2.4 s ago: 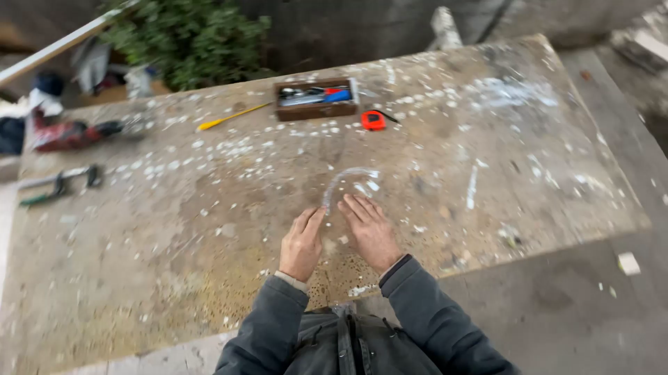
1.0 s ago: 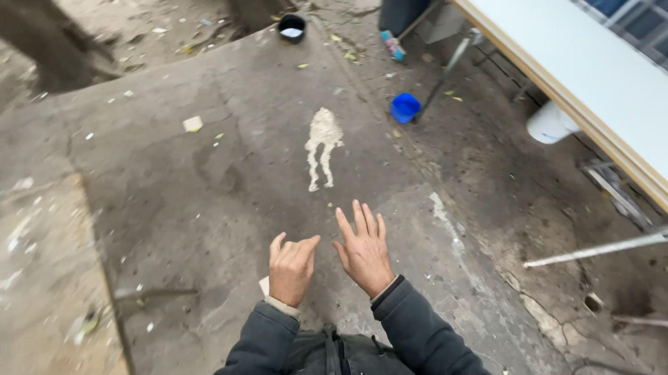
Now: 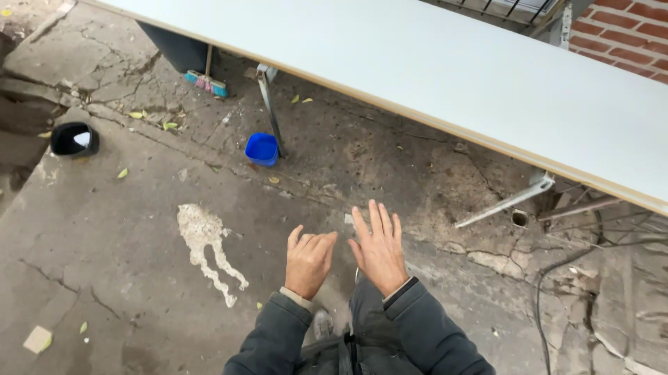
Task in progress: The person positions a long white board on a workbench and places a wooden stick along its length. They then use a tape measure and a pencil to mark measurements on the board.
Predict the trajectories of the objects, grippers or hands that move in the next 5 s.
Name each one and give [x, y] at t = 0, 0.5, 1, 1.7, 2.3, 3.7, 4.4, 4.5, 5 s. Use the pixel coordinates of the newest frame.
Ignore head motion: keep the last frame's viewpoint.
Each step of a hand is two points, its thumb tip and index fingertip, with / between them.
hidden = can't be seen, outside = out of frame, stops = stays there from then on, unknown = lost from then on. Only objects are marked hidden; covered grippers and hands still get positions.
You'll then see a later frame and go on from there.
long white board: [449, 68] [449, 68] [449, 68] [449, 68] [449, 68] [437, 9] [431, 34] stops
left hand: [331, 243]/[334, 234] [325, 154]/[327, 145] [325, 118]/[326, 111] [385, 54]/[399, 34] [432, 61]/[448, 47] [439, 51]/[436, 32] stops
right hand: [350, 242]/[356, 208] [345, 161]/[348, 131] [354, 132]/[361, 115] [394, 61]/[415, 53] [384, 83]/[404, 83] [435, 139]/[452, 172] [427, 172]/[416, 191] [427, 169]/[416, 189] [438, 176]/[416, 192]

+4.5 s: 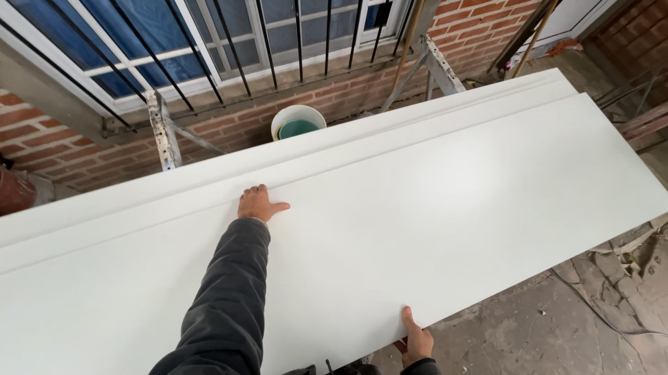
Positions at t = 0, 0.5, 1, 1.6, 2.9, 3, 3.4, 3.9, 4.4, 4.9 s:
long white board: [329, 269] [325, 271] [320, 274] [309, 287] [366, 285] [374, 287] [398, 303] [374, 315] [329, 330] outside
left hand: [288, 207]/[262, 189] [284, 203]/[258, 186] [287, 210]/[258, 191] [280, 210]/[252, 220] [324, 182]/[288, 182] [333, 179]/[296, 176] [374, 183]/[336, 176] [388, 209]/[355, 192] [392, 231]/[363, 209] [392, 273]/[376, 237]
right hand: [408, 307]/[410, 318] [422, 303]/[412, 319] [437, 339]/[437, 362] [415, 306]/[456, 333] [425, 311]/[426, 317] [426, 315]/[426, 320] [434, 342]/[430, 349] outside outside outside

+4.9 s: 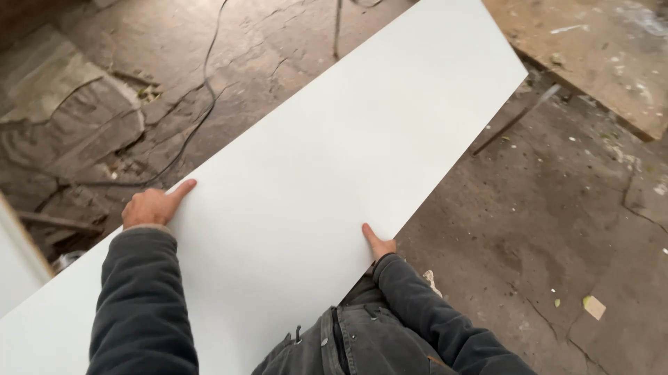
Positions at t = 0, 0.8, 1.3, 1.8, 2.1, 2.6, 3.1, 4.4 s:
long white board: [261, 250] [300, 209] [316, 173] [346, 153] [359, 146] [369, 109] [395, 78] [411, 85]
left hand: [193, 180]/[163, 203] [282, 110]/[251, 126] [314, 50]/[286, 63] [350, 16]/[322, 27] [372, 3]/[345, 13] outside outside outside
right hand: [364, 225]/[374, 235] [417, 212]/[425, 232] [419, 180]/[422, 200] [420, 162]/[415, 184] [422, 155]/[418, 176] [425, 108]/[419, 131] [436, 78]/[426, 99] [444, 73]/[427, 91]

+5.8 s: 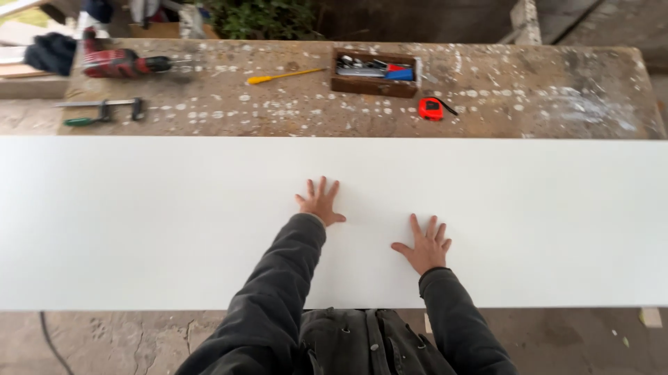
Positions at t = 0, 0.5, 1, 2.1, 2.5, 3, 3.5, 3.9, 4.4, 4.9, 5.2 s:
left hand: [345, 221]/[336, 181] [326, 266]/[315, 223] [301, 289]/[291, 269] [104, 339]/[98, 335] [52, 347]/[49, 342] outside outside outside outside outside outside
right hand: [391, 244]/[417, 214] [387, 235]/[407, 203] [354, 244]/[356, 221] [132, 273]/[122, 244] [51, 267]/[41, 238] [15, 245]/[7, 215] [34, 235]/[41, 204] [19, 225]/[32, 193] [19, 190]/[35, 165] [9, 123]/[25, 108] [33, 77]/[47, 62]

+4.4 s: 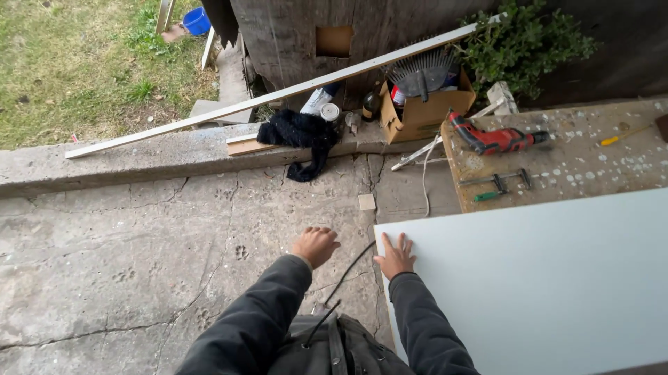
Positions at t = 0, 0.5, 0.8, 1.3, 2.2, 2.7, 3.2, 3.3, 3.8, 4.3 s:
long thin white wooden stick: [287, 92] [287, 92] [287, 92] [287, 92] [306, 78] [302, 101] [331, 121] [348, 132] [376, 209] [407, 255]
left hand: [339, 245]/[332, 242] [305, 184]/[300, 182] [284, 145]/[281, 145] [282, 99]/[276, 101] [266, 91]/[252, 68] [227, 115]/[224, 100] [251, 127]/[249, 120] [261, 135]/[259, 127] [283, 202]/[284, 190] [302, 252]/[311, 234]
right hand: [374, 259]/[383, 232] [339, 193]/[345, 177] [328, 146]/[334, 131] [337, 93]/[353, 95] [354, 58]/[357, 59] [361, 64]/[362, 64] [367, 100]/[367, 101] [346, 115]/[344, 117] [326, 195]/[323, 194] [365, 253]/[349, 244]

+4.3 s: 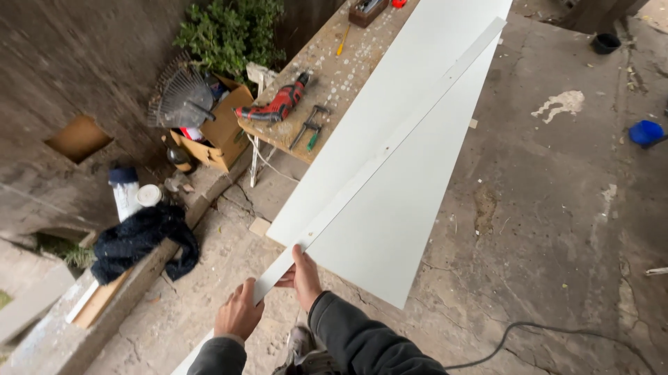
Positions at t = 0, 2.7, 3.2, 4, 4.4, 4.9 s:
long thin white wooden stick: [324, 219] [421, 141] [417, 133] [401, 148] [401, 154] [406, 144]
left hand: [259, 301]/[250, 283] [394, 193]/[375, 218] [393, 198]/[373, 214] [374, 245]/[355, 249] [372, 255]/[351, 253] [380, 233]/[360, 227]

